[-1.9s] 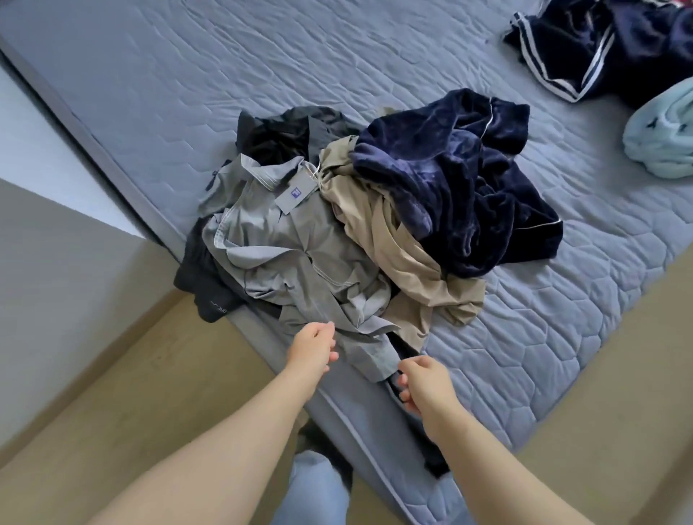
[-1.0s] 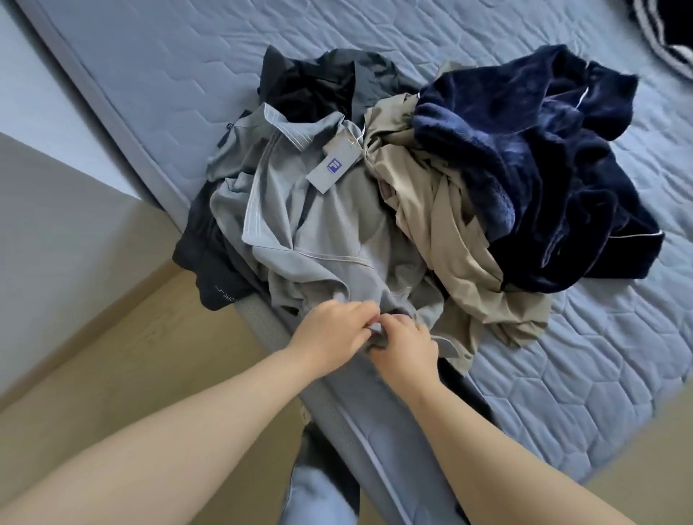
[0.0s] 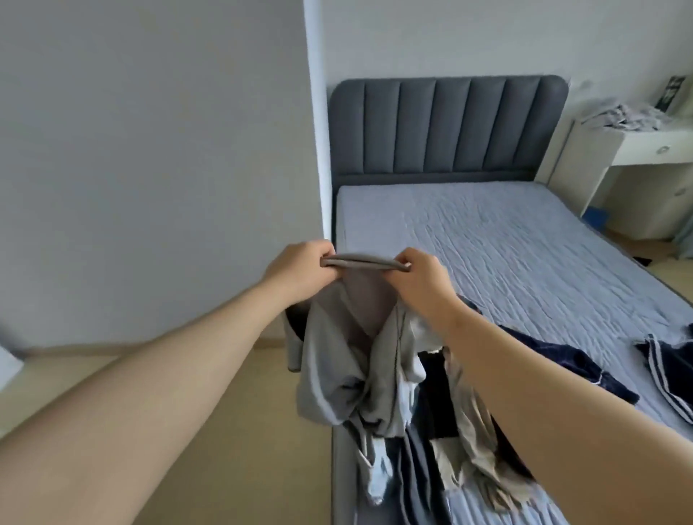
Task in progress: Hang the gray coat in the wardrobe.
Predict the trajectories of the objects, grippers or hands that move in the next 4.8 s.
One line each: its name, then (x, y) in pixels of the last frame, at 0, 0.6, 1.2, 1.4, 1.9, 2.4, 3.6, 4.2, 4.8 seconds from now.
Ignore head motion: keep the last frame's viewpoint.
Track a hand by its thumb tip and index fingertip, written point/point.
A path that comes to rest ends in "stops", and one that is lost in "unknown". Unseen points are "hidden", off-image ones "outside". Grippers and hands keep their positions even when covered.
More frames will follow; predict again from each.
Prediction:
gray coat: (357, 352) outside outside outside outside outside hidden hidden hidden
left hand: (339, 268)/(331, 274) outside outside outside outside unknown
right hand: (388, 271)/(390, 271) outside outside outside outside outside unknown

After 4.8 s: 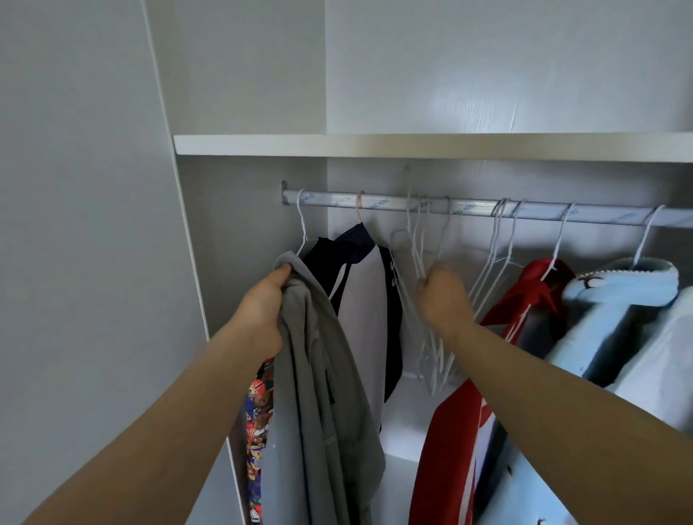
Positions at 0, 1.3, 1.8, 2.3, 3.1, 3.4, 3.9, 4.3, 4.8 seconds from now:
gray coat: (316, 395) (309, 398) (288, 415) (313, 434) (345, 464) (327, 461) (309, 426) (321, 414) (346, 424)
white hanger: (414, 276) (430, 365) (405, 385) (373, 416) (403, 416) (404, 403) (383, 342) (389, 304) (399, 310)
left hand: (292, 262)/(305, 286) (294, 267)/(300, 285) (265, 267)/(275, 287) (326, 289)/(341, 304) (390, 361)/(388, 332) (371, 354)/(363, 345) (343, 292)/(339, 287) (345, 277)/(345, 276) (348, 281)/(351, 290)
right hand: (426, 277)/(428, 274) (462, 315)/(454, 346) (428, 334)/(440, 365) (362, 355)/(353, 338) (407, 334)/(409, 366) (437, 331)/(410, 369) (448, 388)/(425, 382) (452, 409)/(434, 383) (431, 420)/(421, 422)

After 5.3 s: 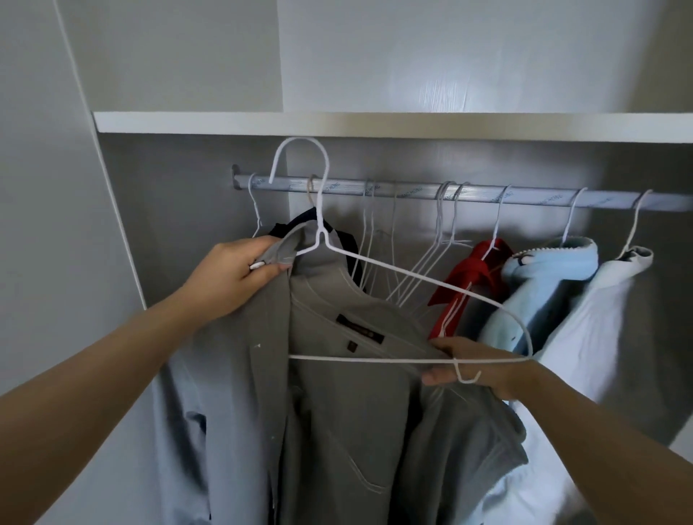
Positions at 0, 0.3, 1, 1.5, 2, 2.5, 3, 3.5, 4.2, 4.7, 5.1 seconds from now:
gray coat: (325, 406) (329, 404) (355, 433) (325, 442) (322, 419) (327, 412) (356, 450) (338, 489) outside outside outside
white hanger: (330, 287) (328, 285) (348, 340) (312, 322) (301, 294) (315, 283) (341, 337) (304, 358) (196, 433) (109, 481) (103, 488)
left hand: (285, 261)/(288, 248) (284, 263)/(285, 258) (305, 310)/(288, 312) (273, 309)/(266, 287) (295, 400)/(274, 377) (271, 269)/(268, 274) (307, 326)/(310, 309) (316, 378)/(324, 370) (189, 455)/(210, 434) (109, 512)/(127, 503) (87, 524)/(133, 523)
right hand: (414, 383)/(411, 365) (444, 367)/(433, 357) (441, 324)/(435, 342) (382, 324)/(386, 337) (358, 289)/(383, 302) (376, 280)/(389, 296) (390, 357)/(377, 365) (341, 418)/(330, 421) (318, 340)/(320, 317) (306, 339)/(299, 341) (328, 334)/(318, 336)

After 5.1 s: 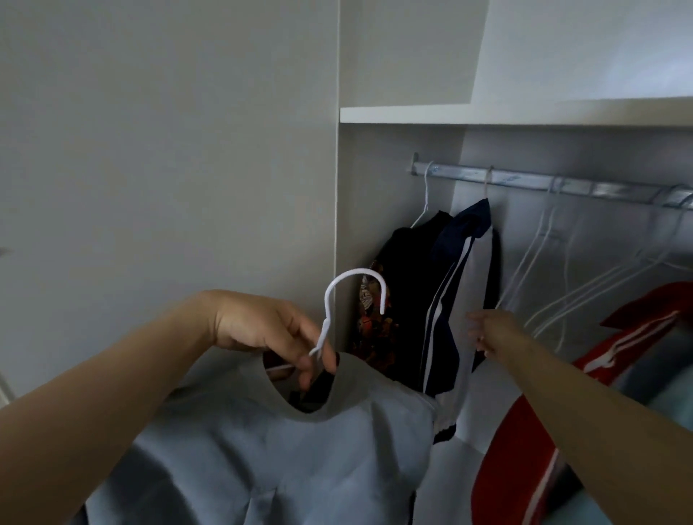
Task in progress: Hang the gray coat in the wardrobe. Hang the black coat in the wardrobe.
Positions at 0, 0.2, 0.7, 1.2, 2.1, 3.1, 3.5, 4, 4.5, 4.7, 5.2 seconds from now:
gray coat: (281, 455) (290, 454) (404, 412) (462, 369) (492, 316) hidden hidden hidden hidden hidden hidden
white hanger: (322, 346) (335, 349) (432, 303) (487, 250) (526, 217) hidden hidden hidden hidden hidden hidden
left hand: (309, 364)/(336, 372) (328, 372)/(351, 371) (429, 314)/(445, 309) (488, 272)/(487, 262) (527, 233)/(526, 229) unknown
right hand: (476, 319)/(464, 319) (490, 330)/(482, 323) (533, 347)/(519, 346) (538, 309)/(528, 310) (557, 258)/(550, 258) unknown

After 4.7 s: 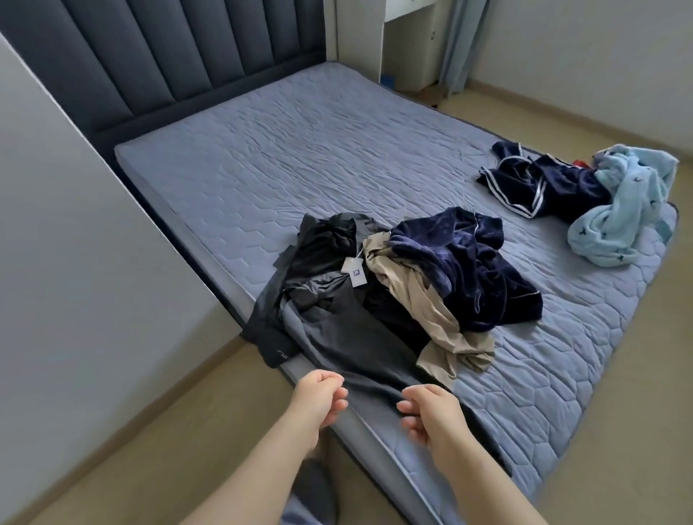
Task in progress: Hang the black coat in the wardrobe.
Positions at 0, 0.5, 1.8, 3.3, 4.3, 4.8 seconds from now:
black coat: (336, 314) (336, 314) (312, 259) (310, 169) (262, 186) (262, 178)
left hand: (336, 377)/(344, 380) (289, 314)/(292, 315) (240, 125)/(244, 105) (331, 11)/outside (66, 13)/(94, 28) unknown
right hand: (404, 395)/(405, 395) (349, 317)/(345, 315) (347, 203)/(361, 179) outside (293, 26)/(282, 5) unknown

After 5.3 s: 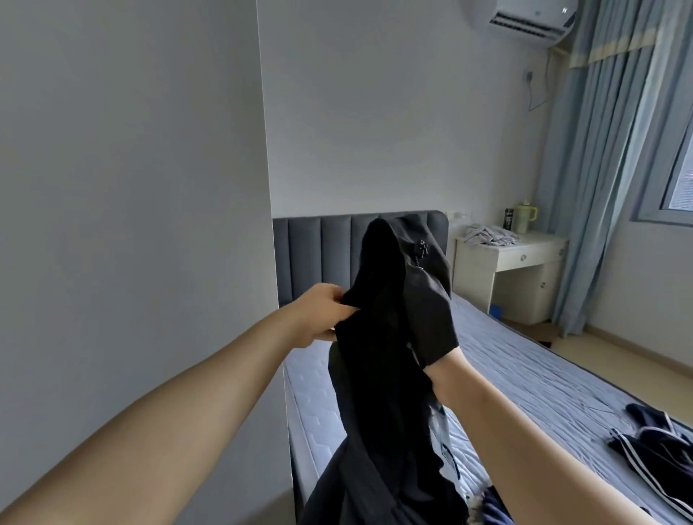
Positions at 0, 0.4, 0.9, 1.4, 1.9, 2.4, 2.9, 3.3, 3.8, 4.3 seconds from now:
black coat: (390, 390) (386, 408) (322, 399) outside hidden hidden hidden hidden hidden hidden
left hand: (356, 309)/(356, 312) (351, 328)/(359, 339) (296, 354)/(301, 360) outside unknown
right hand: (391, 304)/(391, 322) (387, 304)/(388, 301) (314, 228)/(314, 225) outside unknown

